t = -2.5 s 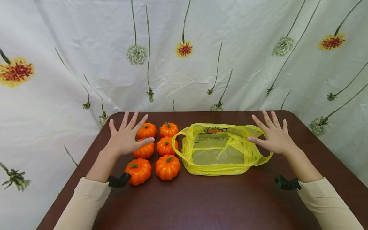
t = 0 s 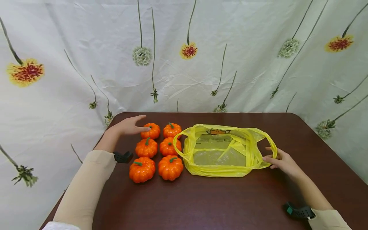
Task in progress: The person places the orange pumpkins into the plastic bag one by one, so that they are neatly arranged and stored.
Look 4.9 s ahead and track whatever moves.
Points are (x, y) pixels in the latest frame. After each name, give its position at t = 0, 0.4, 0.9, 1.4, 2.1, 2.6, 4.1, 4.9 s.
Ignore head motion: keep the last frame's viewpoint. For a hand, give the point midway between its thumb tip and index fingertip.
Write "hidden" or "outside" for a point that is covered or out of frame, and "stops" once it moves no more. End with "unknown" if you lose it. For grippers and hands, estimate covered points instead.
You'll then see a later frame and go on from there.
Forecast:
small orange pumpkin: (151, 132) (151, 132) (151, 132) (151, 131) (151, 129) (154, 120) (201, 131) (226, 142)
left hand: (141, 123) (141, 125) (143, 127) (143, 129) (144, 127) (147, 118) (193, 129) (219, 140)
right hand: (257, 152) (256, 156) (256, 160) stops

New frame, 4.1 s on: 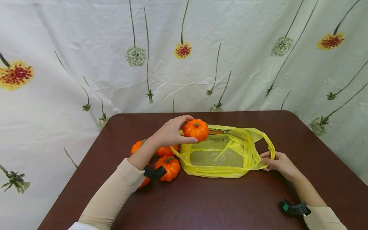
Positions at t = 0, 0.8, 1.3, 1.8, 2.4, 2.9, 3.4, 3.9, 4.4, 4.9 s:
small orange pumpkin: (196, 131) (222, 141) (231, 142) (234, 141) stops
left hand: (189, 129) (215, 139) (223, 140) (227, 140) (230, 137) (230, 139) (231, 137) (232, 134) (227, 125) (209, 114)

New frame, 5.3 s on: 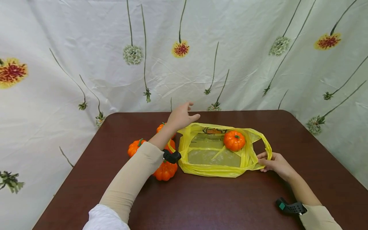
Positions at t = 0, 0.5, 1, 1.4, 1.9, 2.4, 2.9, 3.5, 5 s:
small orange pumpkin: (165, 130) (165, 130) (165, 130) (165, 130) (167, 131) (166, 131) (167, 125) (167, 118) (201, 129)
left hand: (190, 109) (171, 111) (163, 118) (160, 123) (159, 128) (159, 129) (159, 123) (161, 116) (195, 127)

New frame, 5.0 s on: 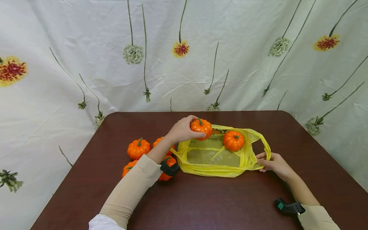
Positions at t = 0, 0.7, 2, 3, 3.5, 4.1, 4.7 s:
small orange pumpkin: (201, 129) (210, 138) (214, 138) stops
left hand: (194, 127) (203, 136) (206, 135) (206, 134) (204, 135) (198, 142) (186, 142)

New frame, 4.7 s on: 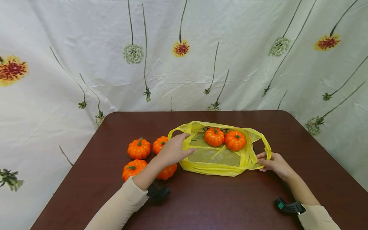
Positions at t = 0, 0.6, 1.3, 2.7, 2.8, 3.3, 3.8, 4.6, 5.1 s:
small orange pumpkin: (139, 149) (139, 149) (139, 149) (139, 142) (141, 140) (151, 134) (166, 133) (193, 137) (201, 138)
left hand: (186, 141) (165, 137) (134, 138) (133, 139) (134, 137) (145, 131) (160, 130) (186, 134) (195, 135)

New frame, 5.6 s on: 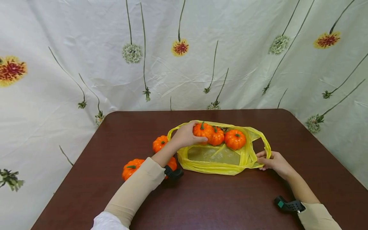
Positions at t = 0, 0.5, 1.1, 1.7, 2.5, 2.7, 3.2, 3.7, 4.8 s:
small orange pumpkin: (203, 133) (199, 132) (196, 134) stops
left hand: (196, 130) (193, 129) (191, 131) (190, 133) (190, 132) (189, 133) (179, 135) (162, 136) (157, 142)

